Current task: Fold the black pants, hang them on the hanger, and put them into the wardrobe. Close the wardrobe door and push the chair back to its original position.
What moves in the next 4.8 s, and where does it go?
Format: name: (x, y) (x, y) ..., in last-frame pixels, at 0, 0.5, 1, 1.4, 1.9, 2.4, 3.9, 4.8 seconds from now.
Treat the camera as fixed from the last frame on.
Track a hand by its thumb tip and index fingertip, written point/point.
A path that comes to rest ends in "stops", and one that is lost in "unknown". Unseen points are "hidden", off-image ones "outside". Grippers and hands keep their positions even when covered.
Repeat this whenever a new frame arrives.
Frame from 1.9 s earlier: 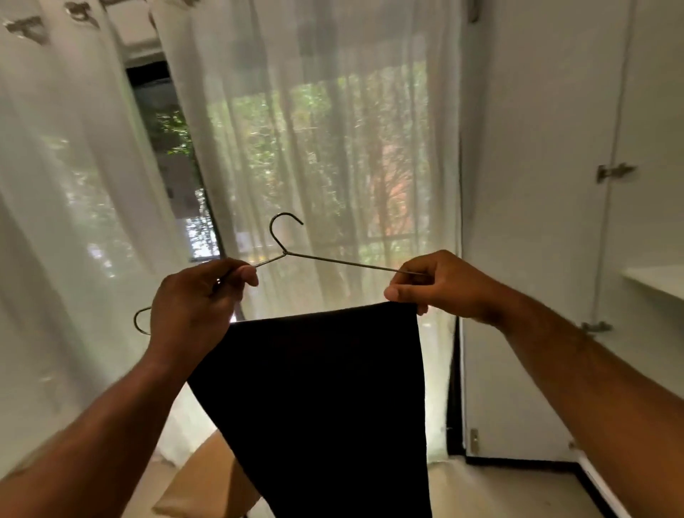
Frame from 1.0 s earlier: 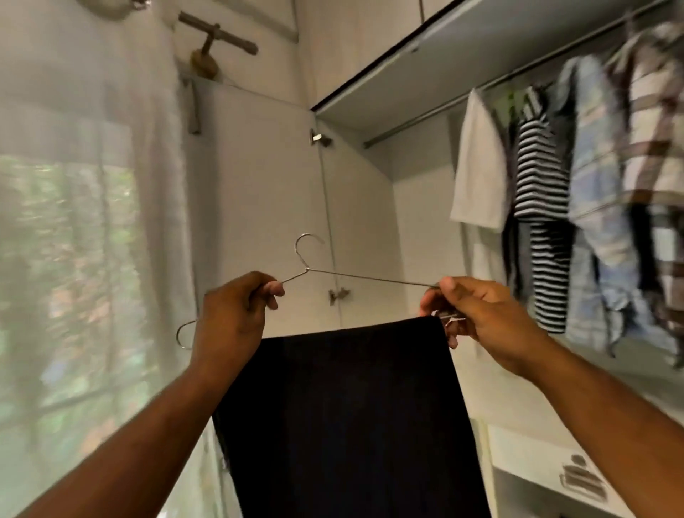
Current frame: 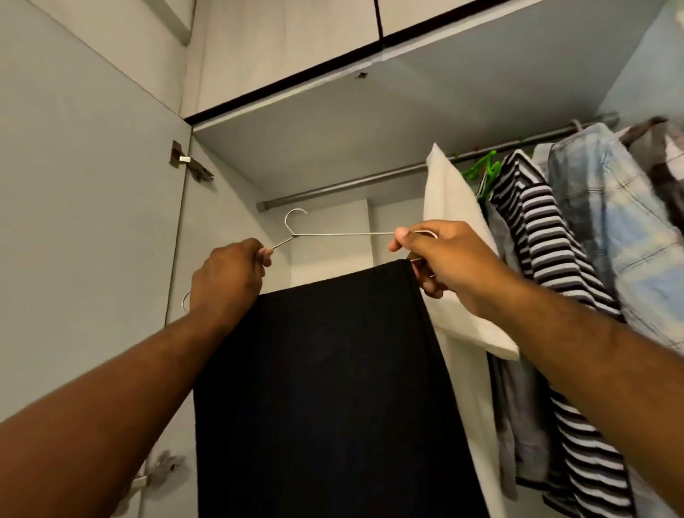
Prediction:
black pants: (326, 401) (379, 343) (406, 307) (429, 292) (428, 301) (421, 316) (411, 368) (411, 368)
metal wire hanger: (296, 236) (306, 232) (352, 215) (368, 195) (375, 197) (363, 201) hidden hidden
light wood wardrobe door: (80, 235) (80, 235) (80, 235) (80, 235) (80, 235) (80, 235) (80, 235) outside
left hand: (261, 254)/(267, 259) (296, 240)/(297, 237) (324, 247)/(327, 238) (331, 262)/(336, 253) (329, 275)/(336, 265) (318, 266)/(322, 255) outside unknown
right hand: (402, 227)/(392, 248) (365, 208)/(365, 217) (387, 184)/(395, 186) (395, 170)/(401, 169) (395, 178)/(396, 169) (387, 186)/(389, 184) outside unknown

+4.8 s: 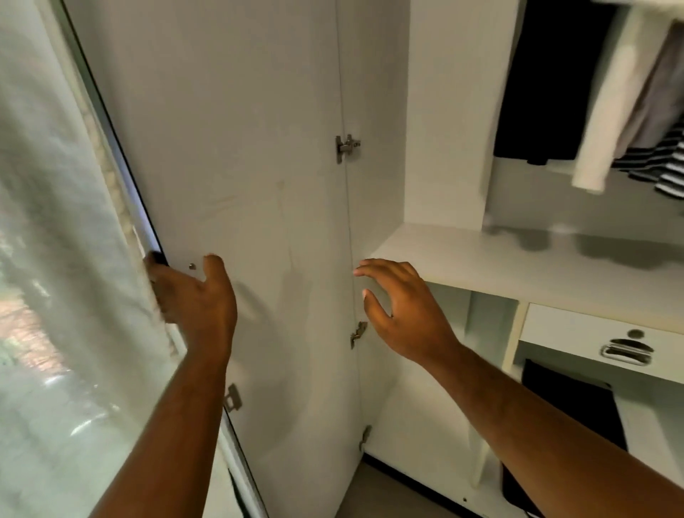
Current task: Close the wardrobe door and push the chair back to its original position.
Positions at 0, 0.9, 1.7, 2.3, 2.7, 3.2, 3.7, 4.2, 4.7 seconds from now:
light wood wardrobe door: (251, 214) (452, 105) (462, 135) (579, 36) stops
left hand: (206, 259)/(158, 248) (533, 235)/(542, 256) (547, 227)/(547, 233) outside unknown
right hand: (369, 291)/(358, 271) (561, 206)/(554, 211) (577, 201)/(571, 198) outside unknown

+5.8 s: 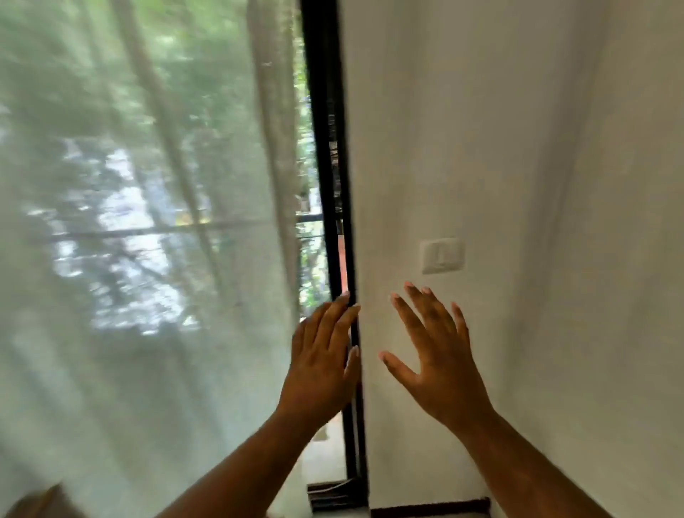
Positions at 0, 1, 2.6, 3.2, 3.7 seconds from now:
brown leather chair: (45, 504) outside outside (7, 514) (9, 492)
left hand: (356, 352)/(353, 307) outside outside outside outside
right hand: (381, 350)/(397, 295) outside (27, 496)/(44, 472) (79, 413)/(84, 403) (76, 411)/(71, 386)

